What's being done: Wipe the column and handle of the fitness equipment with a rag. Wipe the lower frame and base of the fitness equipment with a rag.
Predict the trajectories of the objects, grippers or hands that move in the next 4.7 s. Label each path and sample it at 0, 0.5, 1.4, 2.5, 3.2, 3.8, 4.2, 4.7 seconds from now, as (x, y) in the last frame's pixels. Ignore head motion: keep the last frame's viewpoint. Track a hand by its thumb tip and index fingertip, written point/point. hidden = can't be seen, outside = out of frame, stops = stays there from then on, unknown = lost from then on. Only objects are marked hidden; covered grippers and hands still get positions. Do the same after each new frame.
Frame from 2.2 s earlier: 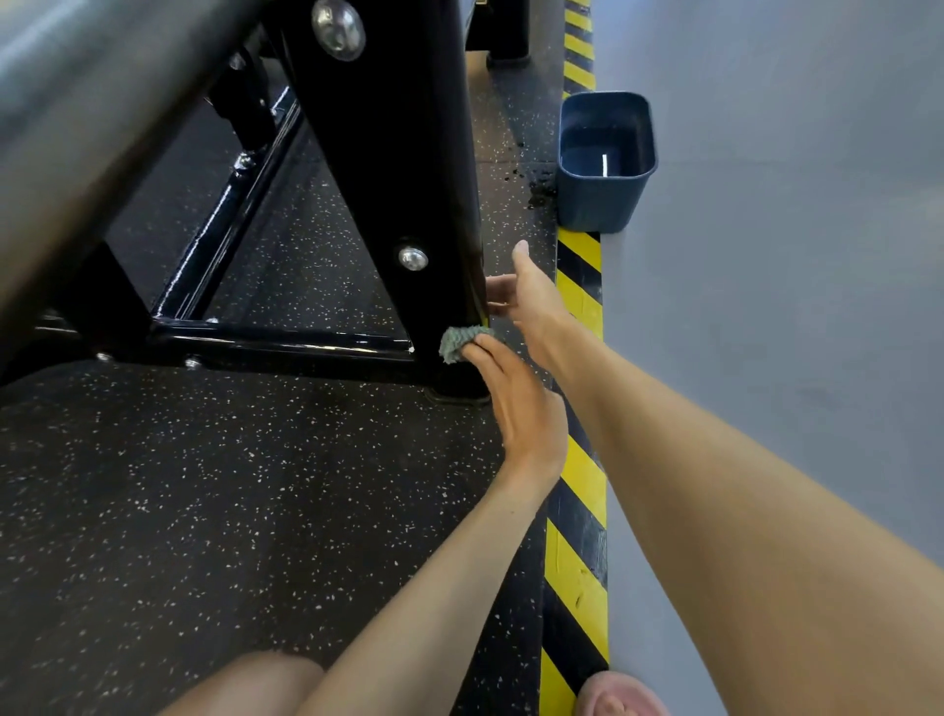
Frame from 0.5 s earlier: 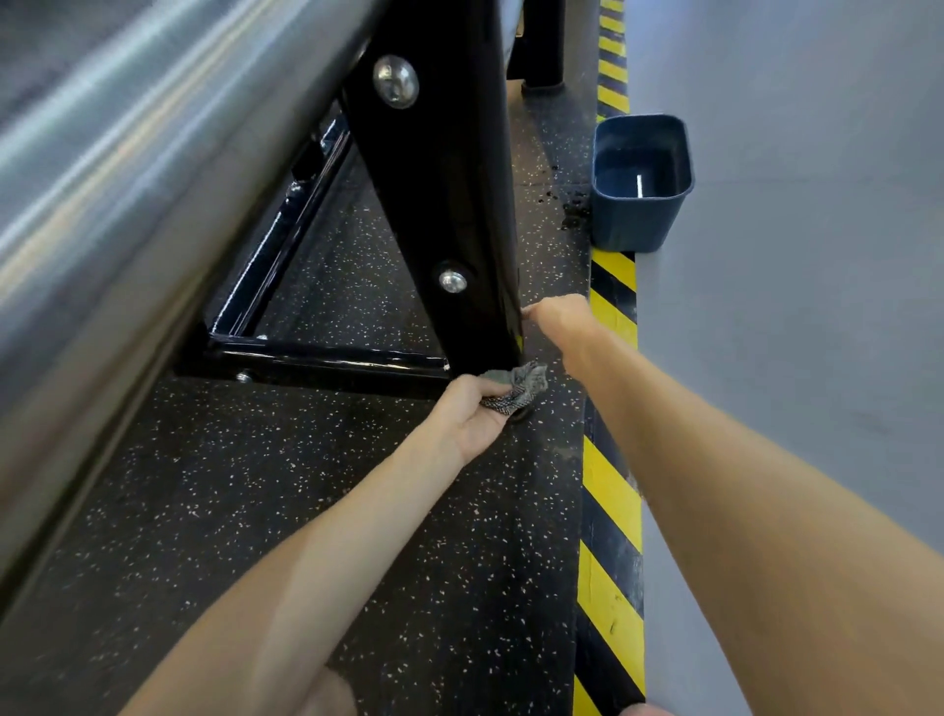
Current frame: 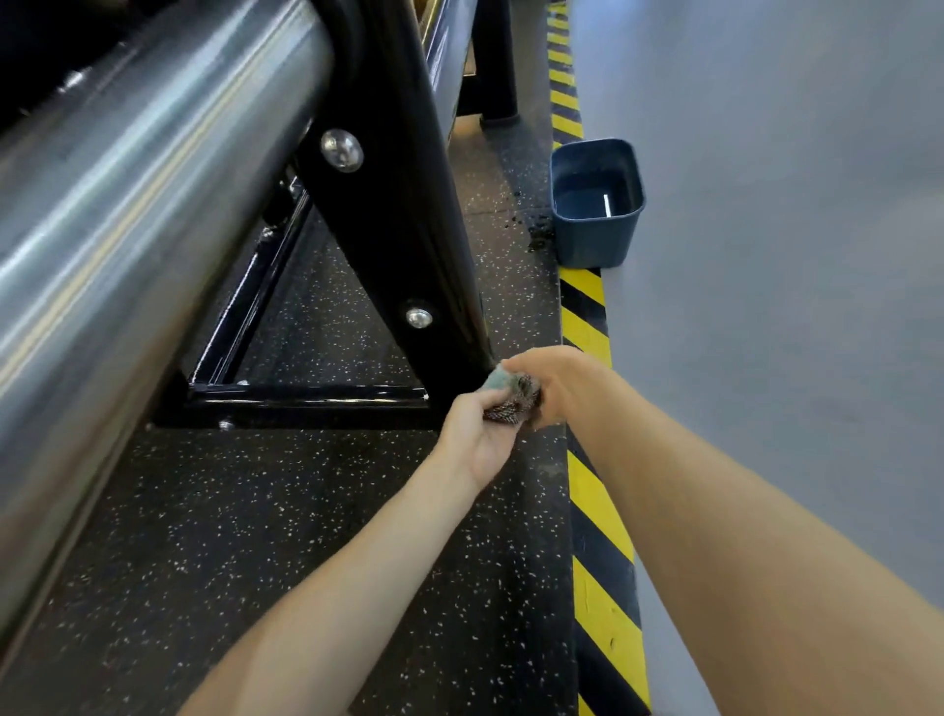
teal mesh rag: (510, 396) (525, 407) (500, 395) outside hidden hidden hidden hidden
left hand: (511, 394)/(527, 374) (471, 410)/(446, 384) (466, 423)/(441, 389) outside unknown

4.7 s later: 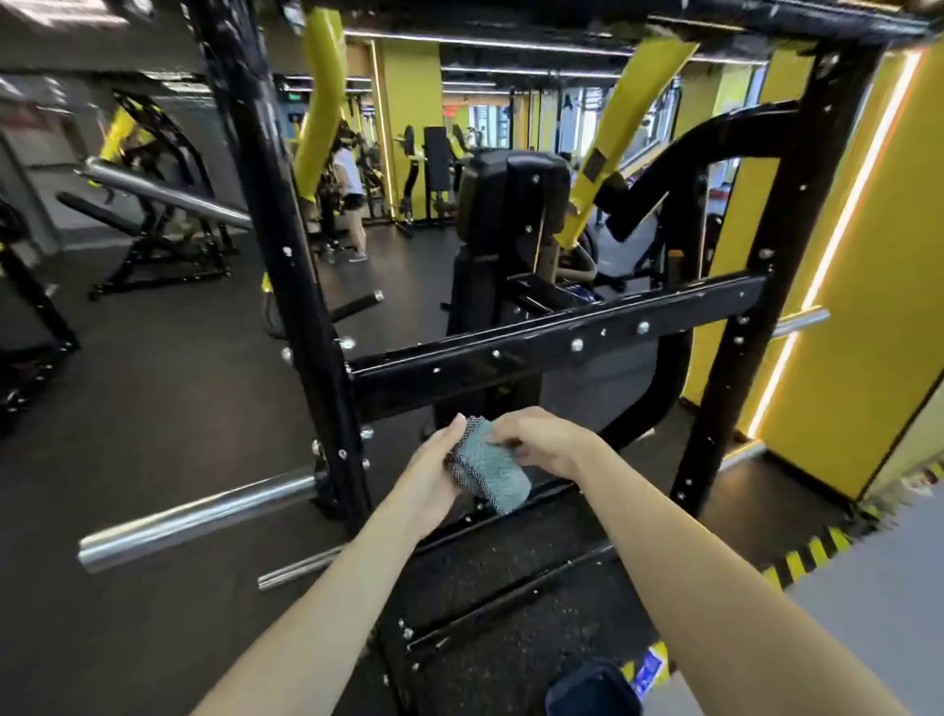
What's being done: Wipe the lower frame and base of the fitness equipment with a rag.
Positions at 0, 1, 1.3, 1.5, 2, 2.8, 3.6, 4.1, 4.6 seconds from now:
teal mesh rag: (488, 466) (283, 183) (221, 61) (249, 154) (210, 29) outside (242, 152) (226, 93) (242, 97)
left hand: (468, 421)/(488, 427) (259, 185)/(269, 170) (203, 66)/(214, 43) (213, 154)/(231, 128) (160, 38)/outside (283, 35)/outside (314, 201)/(313, 199) (291, 152)/(295, 165) (247, 127)/(272, 132)
right hand: (485, 440)/(478, 441) (283, 127)/(286, 140) (263, 83)/(255, 121) (260, 82)/(250, 109) (279, 84)/(250, 101) (298, 197)/(276, 224) (315, 219)/(270, 241) (309, 206)/(268, 243) (305, 218)/(269, 246)

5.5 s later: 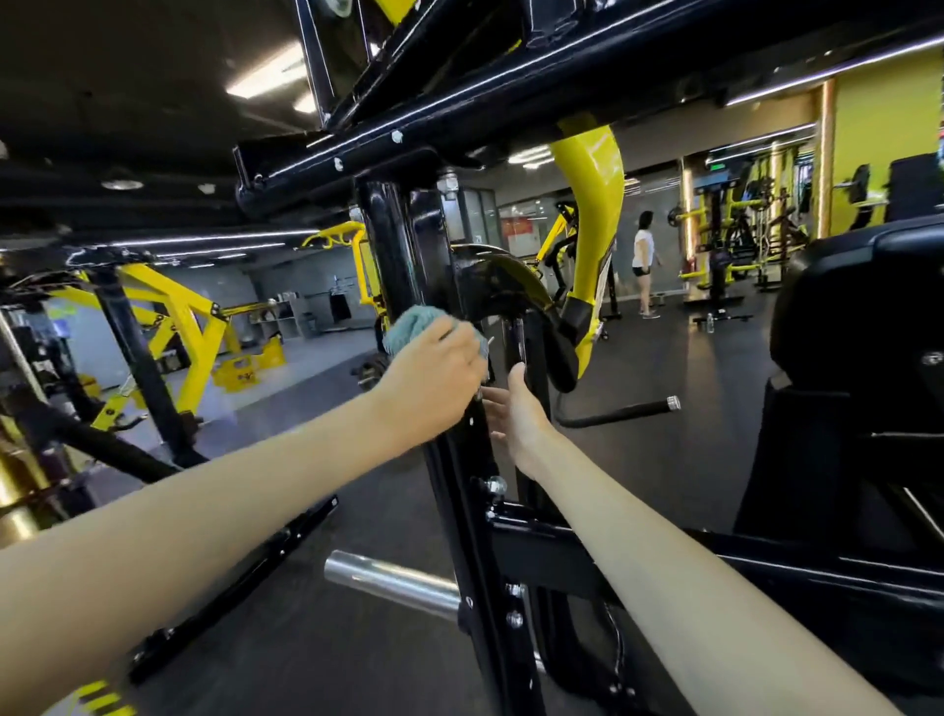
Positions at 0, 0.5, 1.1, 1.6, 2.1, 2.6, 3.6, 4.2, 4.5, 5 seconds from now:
teal mesh rag: (420, 331) (448, 456) (436, 446) (440, 426) (470, 468) (449, 380) (354, 494) (429, 405) (423, 376) (448, 457)
left hand: (468, 380)/(469, 362) (448, 510)/(449, 492) (458, 473)/(458, 460) (456, 461)/(457, 453) (473, 507)/(473, 498) (480, 419)/(486, 404) (402, 506)/(416, 499) (407, 417)/(429, 399) (401, 380)/(415, 367) (423, 454)/(442, 447)
right hand: (517, 364)/(467, 395) (524, 418)/(472, 443) (523, 419)/(475, 440) (526, 420)/(477, 441) (526, 418)/(475, 441) (530, 421)/(477, 442) (521, 416)/(474, 444) (501, 409)/(472, 431) (496, 402)/(471, 419) (502, 384)/(487, 397)

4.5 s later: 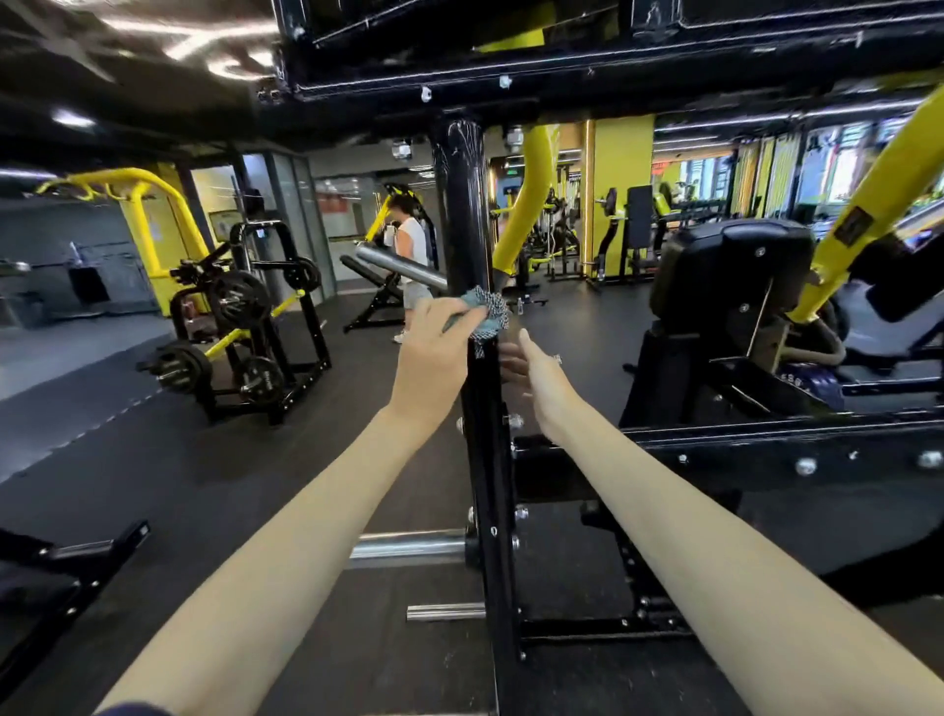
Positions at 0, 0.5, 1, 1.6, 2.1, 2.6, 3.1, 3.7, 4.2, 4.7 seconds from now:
teal mesh rag: (482, 313) (501, 388) (496, 358) (499, 393) (501, 448) (500, 421) (493, 416) (504, 515) (506, 555) (500, 536)
left hand: (461, 317)/(469, 306) (477, 388)/(492, 380) (476, 358)/(486, 352) (479, 387)/(490, 383) (476, 451)/(496, 442) (478, 421)/(490, 415) (472, 416)/(484, 406) (492, 508)/(498, 510) (496, 549)/(501, 552) (481, 539)/(491, 533)
right hand: (520, 340)/(495, 358) (525, 324)/(501, 338) (525, 317)/(501, 336) (522, 323)/(497, 338) (531, 335)/(502, 350) (527, 373)/(500, 401) (543, 412)/(532, 410) (535, 523)/(522, 514) (530, 539)/(522, 507) (537, 541)/(524, 505)

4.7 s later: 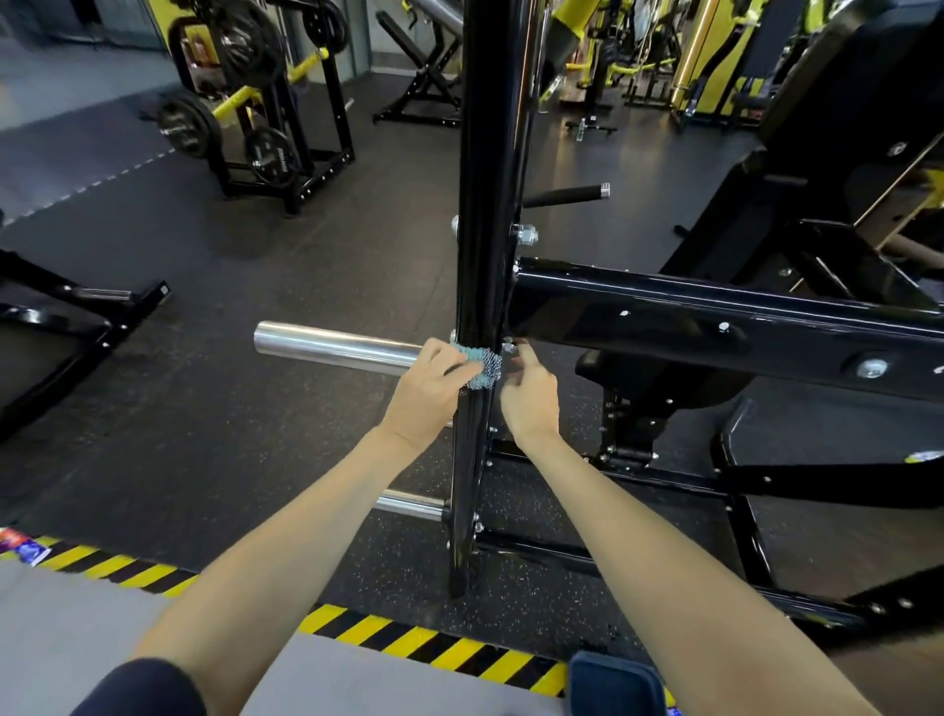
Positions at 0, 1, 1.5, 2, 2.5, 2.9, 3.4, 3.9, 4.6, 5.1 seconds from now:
teal mesh rag: (478, 366) (481, 383) (483, 424) (490, 447) (458, 461) (501, 542) (463, 596) (451, 621) (470, 606) (493, 616)
left hand: (456, 365)/(469, 361) (466, 384)/(473, 371) (466, 433)/(476, 418) (481, 458)/(482, 451) (495, 476)/(492, 471) (503, 531)/(507, 522) (450, 571)/(461, 563) (462, 636)/(464, 598) (459, 621)/(460, 587) (473, 607)/(480, 608)
right hand: (519, 380)/(515, 340) (525, 389)/(515, 342) (519, 416)/(524, 342) (517, 447)/(509, 428) (511, 475)/(497, 478) (536, 540)/(514, 514) (474, 573)/(464, 576) (451, 580)/(441, 584) (477, 597)/(464, 569) (508, 596)/(488, 579)

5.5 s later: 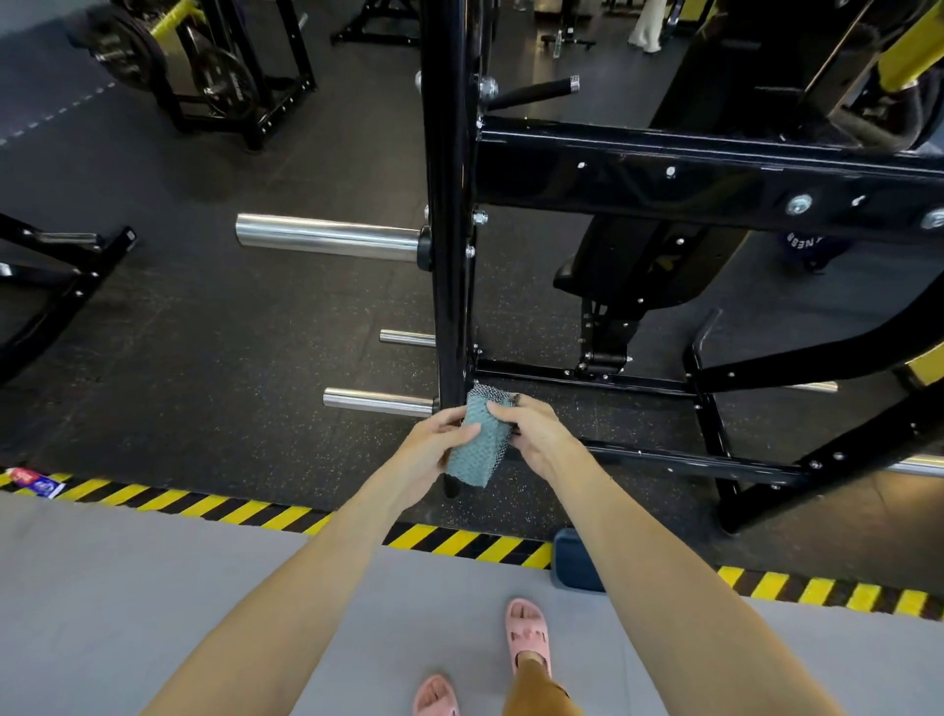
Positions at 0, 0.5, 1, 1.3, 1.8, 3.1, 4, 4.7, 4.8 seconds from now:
teal mesh rag: (481, 435) (464, 317) (459, 307) (451, 318) (457, 317) (460, 258) (464, 348) (462, 369) (452, 379)
left hand: (485, 430)/(482, 413) (455, 324)/(459, 316) (469, 322)/(470, 304) (468, 341)/(457, 324) (483, 335)/(473, 321) (464, 281)/(461, 265) (460, 363)/(462, 349) (464, 380)/(463, 361) (463, 396)/(460, 378)
right hand: (485, 411)/(484, 405) (514, 372)/(507, 377) (474, 314)/(458, 326) (478, 303)/(439, 315) (484, 304)/(439, 312) (461, 301)/(430, 300) (473, 355)/(442, 370) (481, 355)/(441, 370) (481, 355)/(442, 368)

